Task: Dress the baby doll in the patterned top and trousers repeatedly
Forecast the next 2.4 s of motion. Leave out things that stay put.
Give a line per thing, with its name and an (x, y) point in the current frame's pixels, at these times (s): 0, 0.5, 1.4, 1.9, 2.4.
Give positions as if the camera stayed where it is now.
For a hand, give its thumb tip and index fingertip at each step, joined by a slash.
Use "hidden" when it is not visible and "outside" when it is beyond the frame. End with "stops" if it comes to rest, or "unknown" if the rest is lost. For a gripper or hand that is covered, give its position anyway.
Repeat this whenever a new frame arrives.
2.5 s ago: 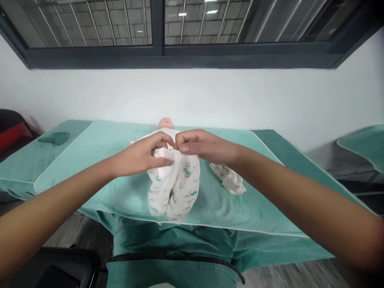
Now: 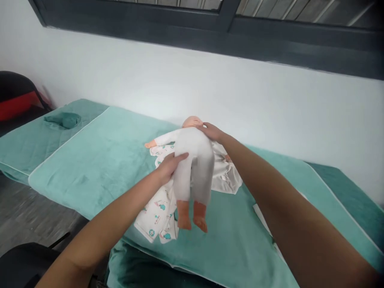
baby doll with white cloth body: (193, 152) (145, 135) (146, 138) stops
white trousers with teal print: (158, 214) (158, 214) (183, 192) (224, 214) (156, 252)
white top with teal print: (221, 172) (221, 172) (216, 173) (188, 193) (128, 241)
left hand: (190, 155)/(190, 156) (136, 136)/(135, 139) (188, 165)/(190, 162) (222, 187)/(221, 166) (115, 256)/(125, 230)
right hand: (196, 126)/(200, 126) (155, 116)/(160, 115) (206, 177)/(206, 176) (212, 195)/(196, 190) (146, 277)/(137, 258)

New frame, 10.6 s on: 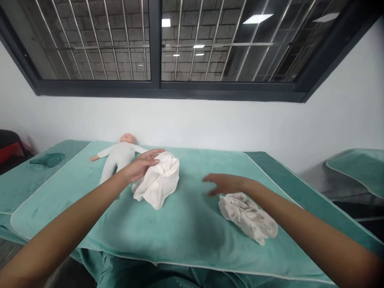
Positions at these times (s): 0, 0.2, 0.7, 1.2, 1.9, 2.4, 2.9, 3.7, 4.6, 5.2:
cream patterned wrap top: (159, 180) (158, 185) (163, 176) (159, 182) (171, 182) (175, 178) (172, 196) (172, 188) stops
left hand: (161, 162)/(165, 152) (168, 165)/(172, 156) (158, 161)/(163, 158) (164, 155)/(164, 155) (162, 164)/(158, 165) (150, 167)/(143, 167) (151, 170)/(150, 167) (164, 172)/(162, 166) (163, 208)/(164, 205) (151, 206)/(157, 202)

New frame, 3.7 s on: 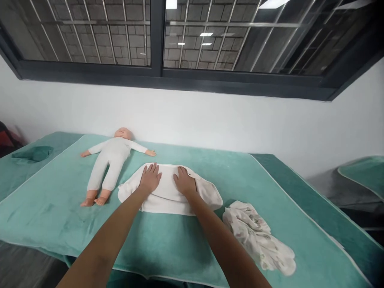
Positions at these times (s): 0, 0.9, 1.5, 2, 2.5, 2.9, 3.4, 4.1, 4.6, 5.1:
cream patterned wrap top: (169, 190) (166, 189) (169, 191) (169, 194) (174, 195) (173, 194) (174, 194) (169, 198) (173, 198) (182, 198)
left hand: (161, 173)/(159, 166) (157, 217)/(158, 213) (144, 213)/(151, 208) (149, 214)/(151, 213) (149, 212)/(151, 211) (149, 212)/(151, 211) (149, 212)/(151, 212) (135, 203)/(134, 197) (139, 205)/(145, 203) (158, 207)/(158, 200)
right hand: (176, 174)/(178, 167) (175, 192)/(169, 186) (192, 216)/(190, 218) (204, 178)/(203, 179) (220, 169)/(220, 170) (216, 175)/(219, 176) (221, 176)/(221, 168) (176, 177)/(173, 175) (157, 179)/(153, 175) (164, 171)/(163, 173)

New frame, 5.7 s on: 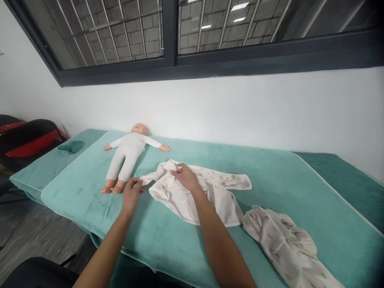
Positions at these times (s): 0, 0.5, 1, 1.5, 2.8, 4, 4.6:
cream patterned wrap top: (191, 194) (188, 193) (189, 194) (188, 194) (178, 193) stops
left hand: (142, 179)/(141, 181) (154, 190)/(154, 184) (152, 206)/(159, 194) (152, 201)/(153, 198) (133, 202)/(131, 199) (152, 204)/(156, 203) (153, 205)/(156, 204)
right hand: (174, 171)/(176, 167) (175, 169)/(174, 166) (177, 168)/(176, 165) (174, 167)/(173, 162) (158, 178)/(156, 172) (184, 171)/(182, 166) (193, 207)/(194, 194)

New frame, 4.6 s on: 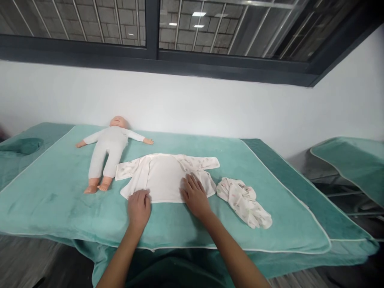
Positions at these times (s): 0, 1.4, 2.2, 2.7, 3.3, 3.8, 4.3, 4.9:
baby doll with white cloth body: (112, 144) (114, 147) (173, 179) (173, 181) (179, 181) (176, 181) (176, 176) (173, 180)
cream patterned wrap top: (166, 178) (149, 181) (149, 181) (149, 181) (149, 182) (150, 177) (160, 174) (176, 170)
left hand: (147, 195)/(149, 194) (104, 149)/(109, 150) (168, 186)/(163, 177) (160, 183)/(163, 182) (131, 162)/(131, 163) (161, 160)/(160, 163) unknown
right hand: (182, 189)/(181, 179) (119, 125)/(123, 131) (171, 148)/(168, 146) (143, 165)/(144, 162) (154, 161)/(154, 157) (164, 156)/(163, 153) (188, 160)/(196, 155) (183, 165)/(185, 158)

